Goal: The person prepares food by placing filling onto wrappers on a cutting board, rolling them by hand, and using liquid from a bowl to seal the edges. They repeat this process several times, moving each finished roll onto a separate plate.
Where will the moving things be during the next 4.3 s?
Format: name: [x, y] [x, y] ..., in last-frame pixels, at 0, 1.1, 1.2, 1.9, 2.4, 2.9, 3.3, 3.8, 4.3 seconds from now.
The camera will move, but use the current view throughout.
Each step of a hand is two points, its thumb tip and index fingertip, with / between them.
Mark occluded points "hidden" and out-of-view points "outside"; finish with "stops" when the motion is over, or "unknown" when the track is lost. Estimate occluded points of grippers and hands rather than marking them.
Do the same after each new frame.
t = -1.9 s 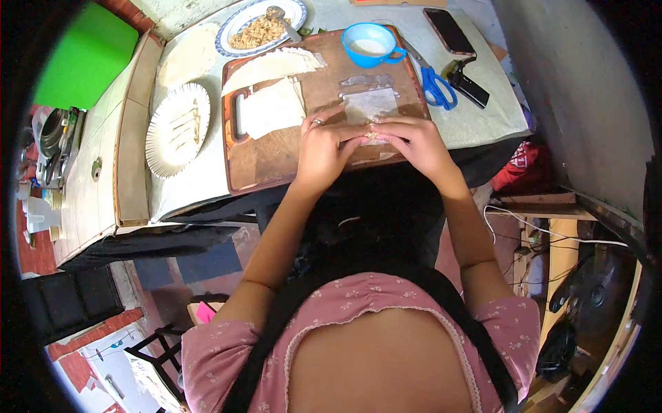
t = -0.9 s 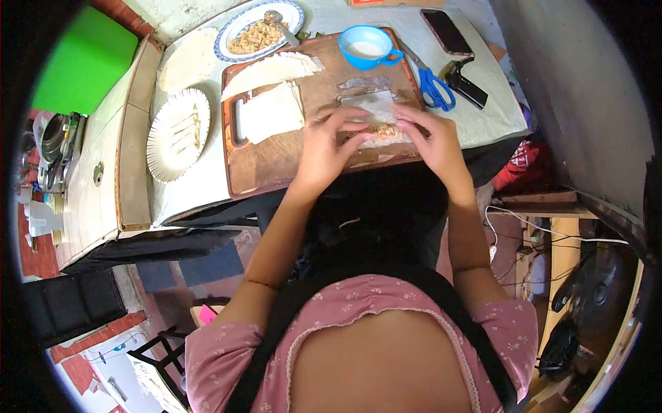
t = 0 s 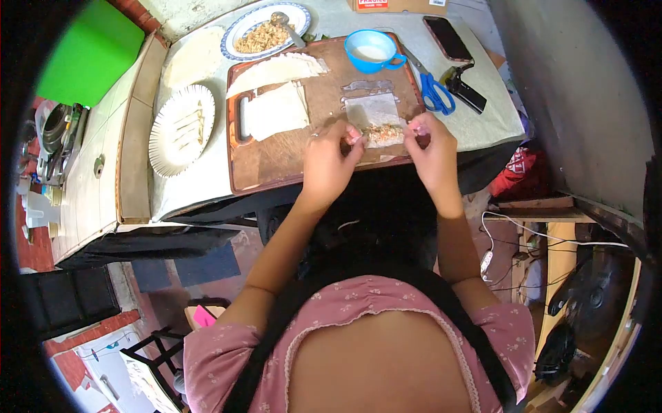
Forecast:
left hand: [363, 141]/[353, 139] [366, 160]/[366, 144] [368, 161]/[369, 143] [361, 159]/[360, 136] [364, 153]/[363, 136] [369, 144]/[363, 134] stops
right hand: [406, 132]/[412, 127] [395, 146]/[390, 135] [397, 146]/[391, 134] [395, 150]/[390, 136] [402, 144]/[391, 134] [395, 134]/[388, 123] [388, 135]/[385, 126] [391, 136]/[388, 129] [389, 139]/[385, 133]

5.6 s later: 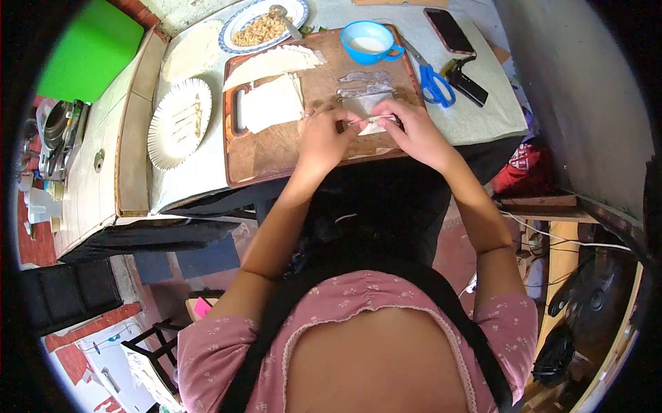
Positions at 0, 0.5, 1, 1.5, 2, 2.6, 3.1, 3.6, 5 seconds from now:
right hand: [381, 119]/[378, 116] [381, 123]/[377, 121] [382, 126]/[377, 119] [380, 127]/[373, 123] [378, 126]/[374, 122] [391, 126]/[388, 117] [392, 121]/[385, 116] [383, 139]/[375, 121] [385, 122]/[383, 113]

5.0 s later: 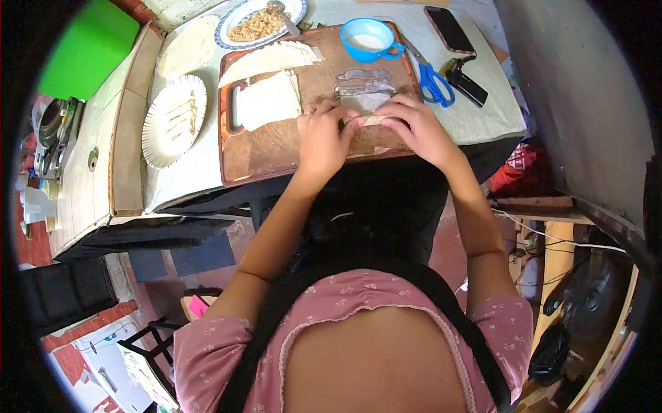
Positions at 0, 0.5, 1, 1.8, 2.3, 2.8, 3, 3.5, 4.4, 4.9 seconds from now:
left hand: [360, 122]/[353, 115] [360, 116]/[348, 112] [351, 110]/[338, 110] [356, 116]/[352, 108] [376, 134]/[365, 105] stops
right hand: [384, 121]/[382, 112] [388, 126]/[389, 112] [387, 113]/[388, 106] [387, 103]/[392, 102] [384, 102]/[387, 97] [344, 52]/[356, 39] [374, 47]/[368, 32] [373, 112]/[365, 97] [387, 72]/[382, 55] [346, 54]/[368, 50]

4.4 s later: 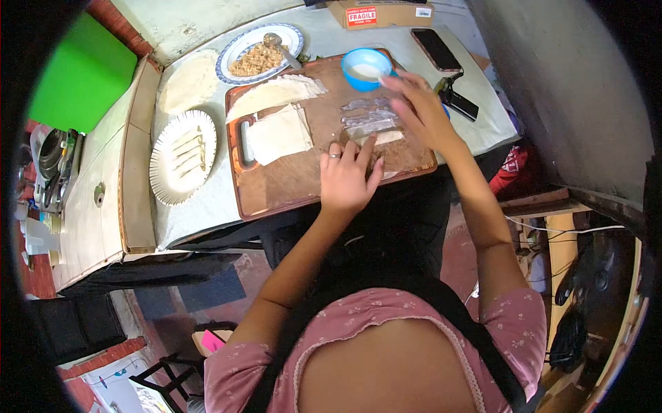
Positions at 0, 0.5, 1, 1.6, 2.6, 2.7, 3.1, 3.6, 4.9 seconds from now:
left hand: [379, 161]/[371, 136] [380, 161]/[373, 135] [378, 161]/[371, 136] [379, 161]/[371, 136] [376, 162]/[370, 138] [377, 162]/[371, 139] [375, 160]/[371, 138] [375, 160]/[370, 138] [364, 141]/[365, 134]
right hand: [392, 102]/[384, 85] [351, 87]/[368, 79] [348, 84]/[361, 70] [400, 74]/[384, 69] [387, 139]/[376, 121] [379, 144]/[366, 127] [388, 141]/[374, 124] [381, 90]/[374, 67] [390, 139]/[391, 128]

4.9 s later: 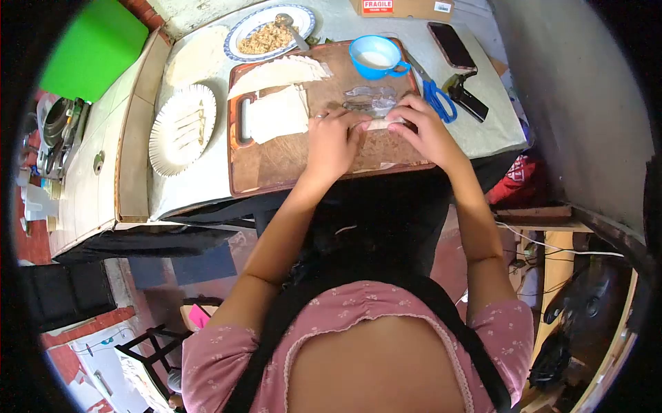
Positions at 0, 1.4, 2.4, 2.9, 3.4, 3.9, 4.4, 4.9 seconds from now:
spring roll wrapper with filling: [376, 124] [374, 113] [372, 105] [374, 133] [373, 139] [363, 141] stops
left hand: [364, 129]/[365, 121] [363, 118]/[362, 110] [358, 109]/[352, 98] [372, 147]/[366, 122] [372, 151]/[361, 135] [367, 149]/[336, 114] [363, 154]/[319, 108] [362, 153]/[318, 107]
right hand: [391, 129]/[393, 118] [385, 111]/[385, 104] [382, 110]/[376, 90] [390, 138]/[383, 123] [387, 146]/[390, 124] [395, 154]/[393, 124] [380, 162]/[369, 135] [373, 184]/[372, 144]

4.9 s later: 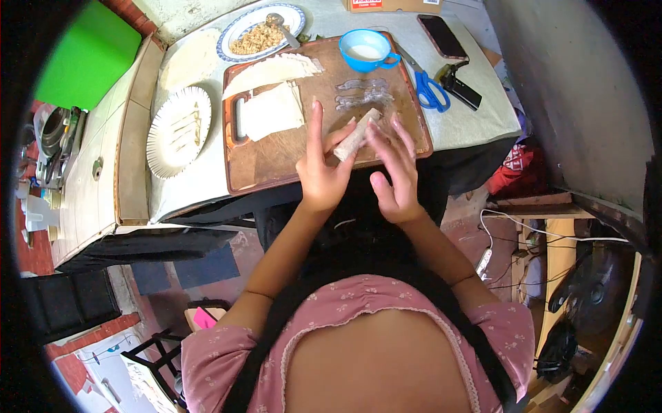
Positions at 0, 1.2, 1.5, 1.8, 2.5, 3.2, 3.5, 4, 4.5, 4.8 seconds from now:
spring roll wrapper with filling: [357, 134] [354, 131] [352, 134] [356, 134] [354, 138] [173, 139] [175, 105] stops
left hand: [356, 145]/[309, 100] [349, 145]/[311, 103] [348, 147]/[311, 104] [352, 145]/[309, 102] [355, 147]/[307, 103] [176, 136]/[172, 142] [171, 100]/[172, 110] [181, 107]/[170, 119] [218, 89]/[209, 90] [272, 107]/[263, 91]
right hand: [367, 174]/[364, 133] [409, 141]/[358, 144] [412, 146]/[370, 139] [351, 194]/[352, 147] [380, 160]/[379, 121] [452, 102]/[441, 94] [451, 100]/[435, 93] stops

